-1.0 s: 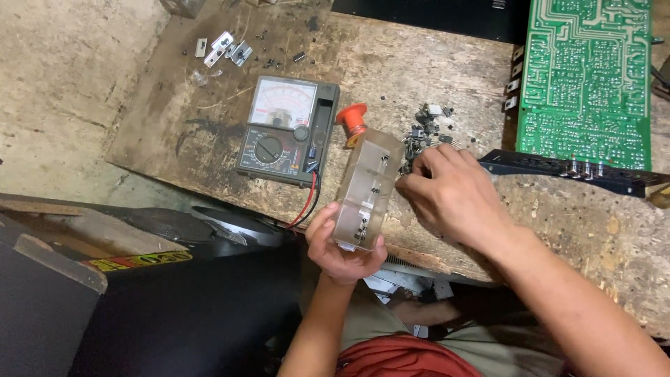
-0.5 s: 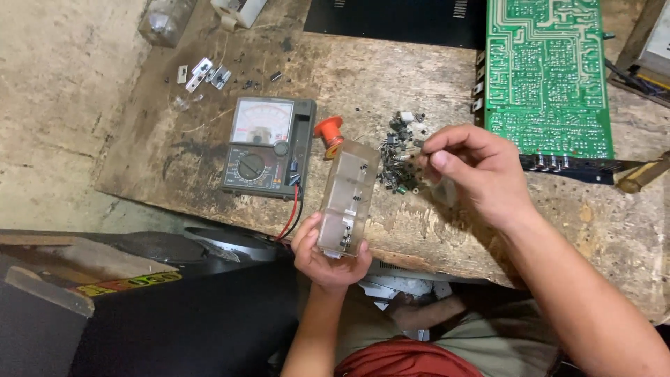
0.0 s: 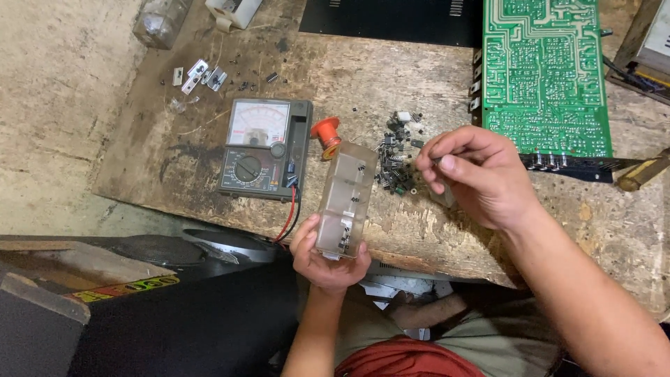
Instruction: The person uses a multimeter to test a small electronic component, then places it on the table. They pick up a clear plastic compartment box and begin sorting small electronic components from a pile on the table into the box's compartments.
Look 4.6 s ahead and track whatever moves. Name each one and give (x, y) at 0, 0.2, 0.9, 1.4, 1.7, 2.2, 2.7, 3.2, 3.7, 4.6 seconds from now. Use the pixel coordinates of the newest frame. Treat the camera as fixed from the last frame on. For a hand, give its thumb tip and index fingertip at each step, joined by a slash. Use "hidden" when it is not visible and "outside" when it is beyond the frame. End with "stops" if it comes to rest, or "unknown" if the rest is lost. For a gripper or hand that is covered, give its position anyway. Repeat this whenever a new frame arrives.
small black electronic component: hidden hidden hidden hidden hidden hidden (425, 137) (437, 133) (415, 152) hidden
right hand: (441, 161)/(436, 156) (448, 161)/(444, 148) (397, 206)/(387, 192) (392, 183)/(398, 179) (403, 174)/(397, 172) (388, 188)/(392, 187) (427, 139)/(429, 134) (436, 137)/(432, 129) (413, 160)/(410, 139) (359, 233)/(346, 222)

